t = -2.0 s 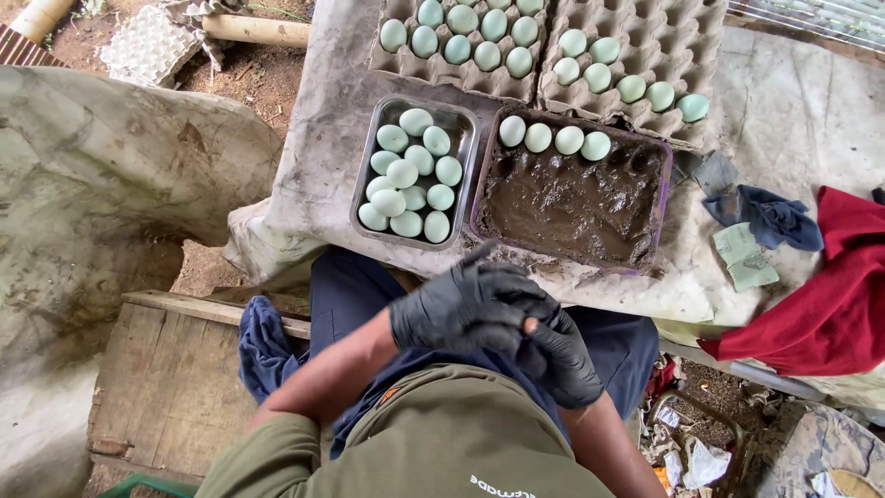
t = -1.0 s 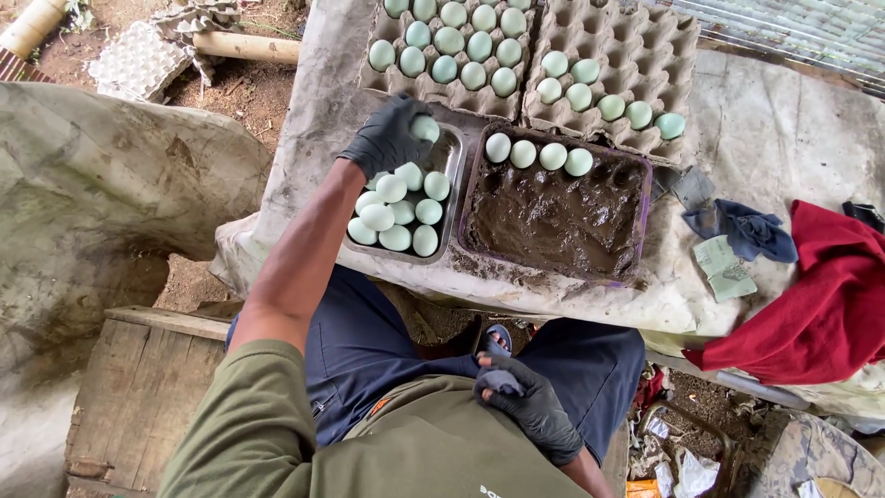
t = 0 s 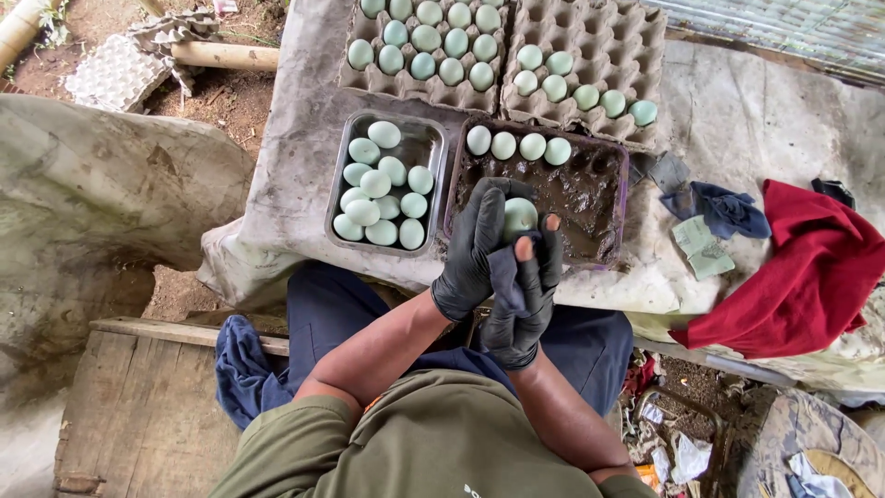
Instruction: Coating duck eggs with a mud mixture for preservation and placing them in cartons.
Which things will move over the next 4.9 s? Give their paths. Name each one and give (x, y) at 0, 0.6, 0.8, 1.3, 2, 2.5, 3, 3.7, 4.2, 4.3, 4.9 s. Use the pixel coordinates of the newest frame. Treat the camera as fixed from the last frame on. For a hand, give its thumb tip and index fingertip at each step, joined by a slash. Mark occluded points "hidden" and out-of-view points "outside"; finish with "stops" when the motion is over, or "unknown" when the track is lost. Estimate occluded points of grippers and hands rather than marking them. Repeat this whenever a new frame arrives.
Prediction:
pale green duck egg: (519, 217) (501, 211) (503, 236) (511, 235) (529, 257) (515, 237) (502, 220) (495, 193) (500, 206) (509, 209) (546, 260)
small dark blue wiping rag: (507, 277) (492, 257) (525, 202) (514, 204) (538, 213) (514, 235) (556, 177) (536, 246) (489, 240) (528, 245) (570, 226)
left hand: (496, 197)/(524, 187) (480, 198)/(496, 186) (468, 204)/(499, 195) (496, 206)/(507, 202) (529, 249)/(526, 226) (497, 227)/(504, 212) (477, 184)/(510, 193) (476, 154)/(497, 157) (474, 187)/(489, 180) (484, 194)/(486, 179) (554, 245)/(548, 231)
right hand: (519, 266)/(543, 220) (494, 249)/(494, 219) (533, 206)/(507, 179) (512, 215)/(497, 203) (542, 214)/(532, 201) (514, 232)/(503, 213) (576, 183)/(563, 166) (515, 266)/(528, 247) (508, 256)/(510, 227) (524, 261)/(525, 237) (567, 236)/(561, 206)

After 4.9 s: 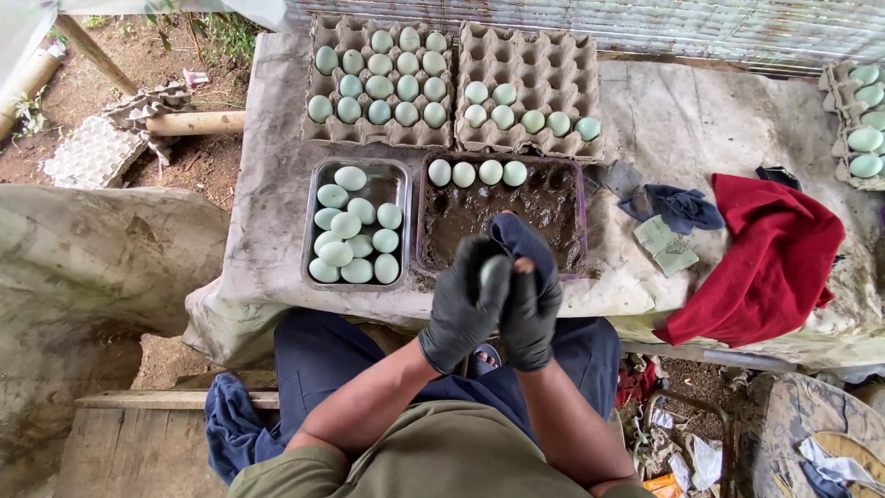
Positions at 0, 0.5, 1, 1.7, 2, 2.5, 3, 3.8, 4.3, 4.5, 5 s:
pale green duck egg: (492, 275) (453, 219) (482, 254) (472, 219) hidden hidden hidden (483, 237) (466, 245) (448, 210) (492, 260)
small dark blue wiping rag: (520, 241) (480, 270) (475, 229) (447, 253) (463, 205) (473, 215) (451, 239) (506, 188) (483, 214) (465, 258) (492, 213)
left hand: (510, 261)/(504, 248) (442, 195)/(454, 200) (459, 220)/(476, 224) (433, 206)/(452, 200) (451, 206)/(467, 196) (473, 209)/(493, 218) (481, 208)/(478, 201) (463, 217)/(479, 210) (442, 213)/(447, 180) (452, 203)/(456, 177) (487, 225)/(497, 207)
right hand: (518, 250)/(510, 224) (476, 278)/(483, 250) (485, 248)/(470, 222) (446, 262)/(436, 217) (470, 220)/(465, 192) (476, 230)/(466, 193) (472, 245)/(458, 211) (516, 187)/(512, 161) (478, 217)/(468, 192) (474, 256)/(476, 219) (496, 212)/(496, 184)

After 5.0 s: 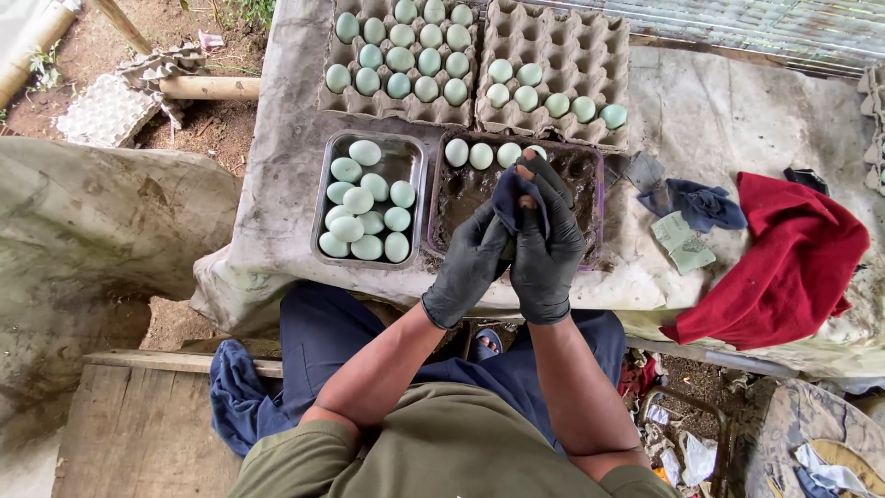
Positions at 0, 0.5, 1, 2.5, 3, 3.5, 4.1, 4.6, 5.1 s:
pale green duck egg: (509, 246) (513, 227) (506, 243) (508, 238) (496, 217) (485, 198) (489, 210) (492, 219) (508, 238)
small dark blue wiping rag: (514, 198) (531, 216) (542, 234) (531, 214) (483, 240) (490, 244) (507, 195) (546, 170) (532, 180)
left hand: (507, 210)/(518, 192) (510, 224)/(512, 188) (532, 214)/(524, 177) (504, 197)/(507, 168) (503, 202)/(509, 177) (469, 166)/(474, 148) (498, 210)/(485, 172) (491, 204)/(492, 188) (491, 196)/(501, 172)
right hand: (518, 197)/(521, 168) (529, 219)/(537, 182) (545, 213)/(539, 208) (534, 205)/(533, 192) (505, 239)/(497, 198) (493, 227)/(503, 192) (516, 188)/(509, 153) (569, 161)/(568, 138) (529, 172)/(524, 144)

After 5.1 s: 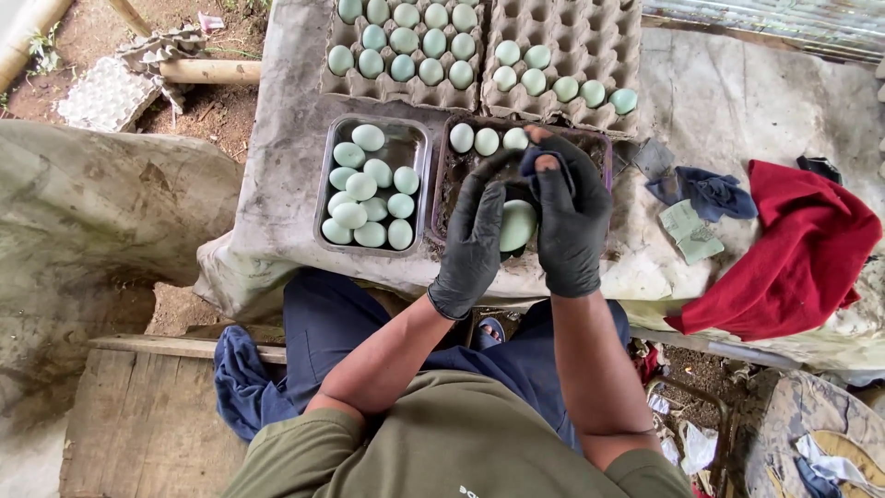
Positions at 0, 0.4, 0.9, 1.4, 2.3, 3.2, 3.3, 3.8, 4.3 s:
pale green duck egg: (514, 225) (480, 177) (507, 219) (509, 219) (513, 219) (516, 251) (517, 255) (504, 260) (491, 251)
small dark blue wiping rag: (541, 166) (512, 245) (536, 181) (516, 191) (550, 184) (507, 212) (506, 204) (520, 221) (511, 237)
left hand: (497, 183)/(508, 157) (459, 141)/(466, 140) (494, 183)/(503, 178) (515, 193)/(526, 188) (491, 175)/(500, 176) (490, 212)/(501, 209) (502, 226)/(510, 222) (486, 230)/(502, 228) (486, 233)/(501, 227)
right hand: (537, 157)/(532, 128) (506, 243)/(511, 207) (553, 176)/(550, 154) (526, 190)/(520, 156) (565, 184)/(556, 159) (509, 217)/(500, 189) (510, 202)/(500, 186) (515, 220)/(504, 202) (496, 237)/(494, 212)

